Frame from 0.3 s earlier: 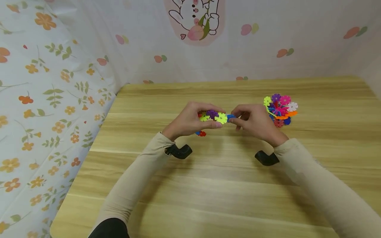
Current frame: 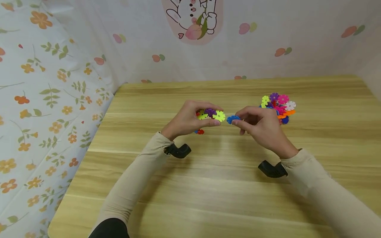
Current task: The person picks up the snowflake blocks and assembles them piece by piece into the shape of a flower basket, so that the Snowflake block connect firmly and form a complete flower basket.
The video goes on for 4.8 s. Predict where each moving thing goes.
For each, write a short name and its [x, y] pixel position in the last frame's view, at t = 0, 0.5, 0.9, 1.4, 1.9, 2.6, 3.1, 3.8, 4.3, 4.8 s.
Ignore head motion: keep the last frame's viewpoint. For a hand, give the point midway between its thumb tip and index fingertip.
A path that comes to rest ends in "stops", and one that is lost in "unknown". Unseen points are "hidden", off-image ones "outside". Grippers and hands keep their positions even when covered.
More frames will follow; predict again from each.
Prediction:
blue snowflake block: [233, 120] [229, 121] [228, 119] [227, 129] [238, 119] [231, 117] stops
arched chain of snowflake blocks: [204, 116] [204, 119] [205, 119] [202, 125] [216, 104] stops
multicolored snowflake block basket: [278, 108] [278, 108] [278, 108] [278, 108] [278, 108] [278, 108] [278, 108] [278, 109] [255, 129] [222, 140]
left hand: [224, 118] [223, 120] [224, 119] [223, 117] [199, 115] [201, 116] [198, 110] [267, 106] [244, 124] [202, 131]
right hand: [235, 122] [231, 123] [229, 122] [229, 129] [241, 119] [235, 115] [244, 112] [286, 104] [261, 126] [229, 139]

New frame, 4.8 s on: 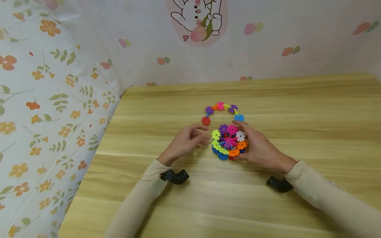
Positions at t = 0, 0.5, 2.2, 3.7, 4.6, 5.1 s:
blue snowflake block: [239, 118] [239, 118] [248, 137] [239, 139] [238, 137] [243, 134]
arched chain of snowflake blocks: [220, 106] [220, 106] [230, 121] [222, 126] [221, 126] [225, 123]
multicolored snowflake block basket: [229, 141] [229, 141] hidden [223, 148] [223, 144] [223, 144]
left hand: [209, 133] [203, 116] unknown
right hand: [236, 141] [247, 116] [251, 139] [242, 140] [242, 136] unknown

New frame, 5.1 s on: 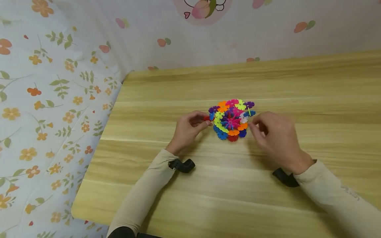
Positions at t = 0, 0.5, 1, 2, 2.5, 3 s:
blue snowflake block: [249, 114] [251, 113] [252, 110] [251, 104] [249, 104] hidden
arched chain of snowflake blocks: [230, 104] [232, 103] [232, 101] [232, 95] [229, 89] hidden
multicolored snowflake block basket: [230, 124] [232, 122] [233, 120] [233, 112] [231, 109] hidden
left hand: [211, 120] [214, 120] [217, 121] [218, 114] [214, 104] unknown

